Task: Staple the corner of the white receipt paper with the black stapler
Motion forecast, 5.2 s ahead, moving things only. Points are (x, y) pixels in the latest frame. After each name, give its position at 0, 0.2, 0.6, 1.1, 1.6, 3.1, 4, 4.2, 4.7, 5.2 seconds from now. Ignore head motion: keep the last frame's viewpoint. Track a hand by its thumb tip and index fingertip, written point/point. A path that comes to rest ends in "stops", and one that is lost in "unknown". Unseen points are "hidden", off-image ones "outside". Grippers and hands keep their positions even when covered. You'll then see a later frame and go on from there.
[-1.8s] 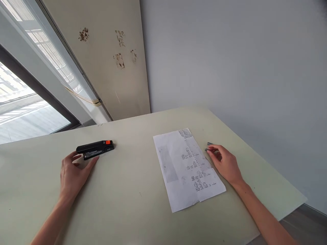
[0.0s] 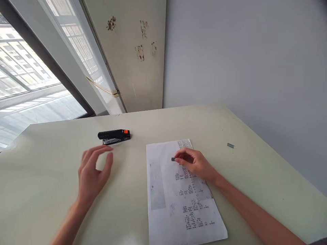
black stapler: (114, 136) (114, 136) (115, 137) (116, 140) (116, 142) (175, 171) (175, 173) (174, 173) (176, 174) (182, 166)
white receipt paper: (181, 192) (181, 192) (181, 192) (181, 192) (151, 214) (111, 202) stops
small strip of staples: (173, 159) (179, 162) (121, 174) stops
left hand: (112, 155)/(114, 152) (111, 149)/(98, 138) (116, 146)/(98, 134) (116, 148)/(109, 150) (115, 148)/(111, 145) (175, 176)/(173, 169) (161, 183)/(164, 172) (161, 182)/(164, 173) (160, 180)/(163, 180) (155, 178)/(157, 176)
right hand: (177, 159)/(176, 159) (182, 160)/(180, 162) (190, 150)/(189, 152) (187, 165)/(181, 159) (172, 198)/(163, 169) (187, 149)/(179, 154) (184, 152)/(176, 152) (183, 153)/(175, 152) (173, 181)/(172, 174) (181, 171)/(181, 165)

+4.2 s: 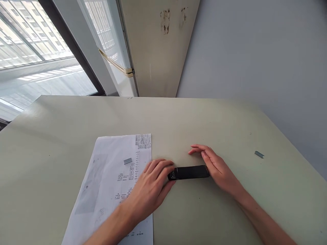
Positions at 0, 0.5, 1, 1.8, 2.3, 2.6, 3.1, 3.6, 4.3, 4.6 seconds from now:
black stapler: (189, 173) (192, 174) (199, 166) (199, 164) (198, 163) (198, 163) (198, 164) (194, 167) stops
small strip of staples: (128, 161) (128, 161) (128, 161) (133, 155) (137, 152) (141, 152) (143, 156) (163, 169) stops
left hand: (174, 181)/(179, 172) (173, 179)/(176, 179) (166, 174)/(169, 172) (132, 166)/(126, 161) (137, 158)/(138, 153) (140, 159)/(143, 154) (145, 160)/(147, 156) (165, 174)/(167, 170) (167, 176)/(168, 170) (163, 176)/(164, 169)
right hand: (203, 153)/(191, 149) (188, 182)/(187, 174) (198, 172)/(198, 165) (197, 171)/(197, 164) (197, 171)/(197, 161) (197, 171)/(197, 162) (197, 171)/(197, 162) (193, 174)/(192, 166) stops

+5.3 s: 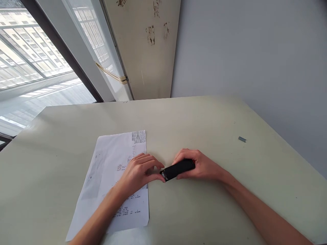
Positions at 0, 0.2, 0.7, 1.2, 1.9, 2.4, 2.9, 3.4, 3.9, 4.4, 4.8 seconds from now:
black stapler: (178, 169) (177, 171) (176, 170) (181, 159) (185, 154) (186, 153) (178, 156) (176, 157) (174, 158) stops
white receipt paper: (114, 177) (114, 177) (114, 177) (116, 184) (143, 206) (157, 210) (144, 216) (136, 214) stops
left hand: (168, 180)/(163, 172) (168, 180)/(161, 170) (165, 179)/(160, 170) (125, 135)/(121, 133) (150, 145)/(144, 148) (160, 145)/(154, 151) (160, 147)/(157, 150) stops
right hand: (177, 180)/(175, 170) (175, 181)/(172, 171) (174, 181)/(172, 170) (178, 166)/(178, 158) (179, 160)/(180, 153) (183, 160)/(182, 151) (172, 136)/(171, 142) (171, 138)/(169, 141) (170, 140)/(168, 143) stops

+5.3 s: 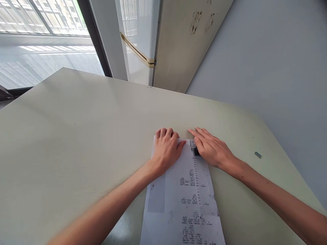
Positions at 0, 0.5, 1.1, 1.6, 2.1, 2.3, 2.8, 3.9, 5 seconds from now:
black stapler: (197, 152) (196, 151) (211, 150) (215, 148) (213, 155) (222, 155) (222, 155) (199, 147) (199, 148)
white receipt paper: (179, 192) (179, 191) (161, 177) (173, 147) (204, 101) (217, 106) (234, 147) (230, 157) (236, 160)
left hand: (183, 141)/(177, 141) (182, 141)/(177, 141) (171, 129)/(168, 133) (169, 97)/(164, 103) outside/(244, 5) (248, 37)/(252, 36) (217, 145)/(216, 134) (180, 148)/(179, 135) (180, 149)/(179, 142)
right hand: (196, 139)/(190, 131) (195, 136)/(190, 129) (218, 150)/(207, 144) (218, 148)/(207, 145) (219, 158)/(215, 137) (248, 151)/(240, 127) (273, 164)/(252, 159) (235, 192)/(245, 172) (214, 141)/(208, 133)

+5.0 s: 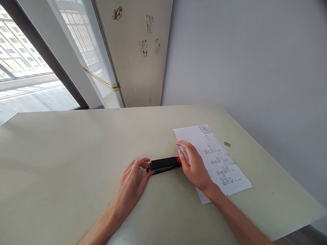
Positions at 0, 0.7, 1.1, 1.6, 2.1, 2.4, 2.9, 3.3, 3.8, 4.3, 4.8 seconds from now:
black stapler: (165, 165) (165, 166) (164, 167) (170, 171) (169, 176) (171, 171) (170, 165) (172, 163) (166, 158) (129, 135) (115, 133)
small strip of staples: hidden (139, 171) (139, 171) (140, 170) (141, 169) (135, 169) hidden hidden hidden (122, 175) (120, 172)
left hand: (151, 170)/(149, 162) (130, 153)/(134, 156) (127, 152)/(139, 157) (128, 154)/(143, 154) (132, 157)/(145, 154) (132, 157)/(139, 156) (150, 170)/(154, 159) (131, 155)/(142, 156) (140, 170)/(144, 161) (112, 160)/(124, 157) (109, 159)/(122, 153)
right hand: (181, 152)/(176, 145) (181, 154)/(176, 147) (168, 171)/(167, 165) (171, 167)/(168, 170) (170, 168)/(162, 175) (172, 167)/(166, 166) (171, 169)/(170, 159) (172, 168)/(171, 158) (163, 165)/(165, 153) (124, 141)/(126, 132) (113, 132)/(113, 127)

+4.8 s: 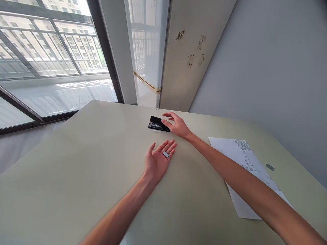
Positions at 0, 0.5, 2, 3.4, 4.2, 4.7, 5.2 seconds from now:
white receipt paper: (244, 172) (244, 172) (244, 172) (244, 172) (244, 172) (244, 172) (227, 167)
small strip of staples: (166, 154) (175, 159) (280, 167) stops
left hand: (158, 142)/(167, 140) (171, 144)/(181, 145) (182, 146)/(184, 146) (180, 145)/(186, 148) (182, 146)/(187, 150) (182, 146)/(187, 150) (179, 143)/(184, 147)
right hand: (163, 122)/(162, 118) (178, 163)/(172, 157) (243, 164)/(235, 162) (249, 160)/(242, 163) (251, 159)/(243, 161) (252, 158)/(248, 155) (237, 162)/(231, 157)

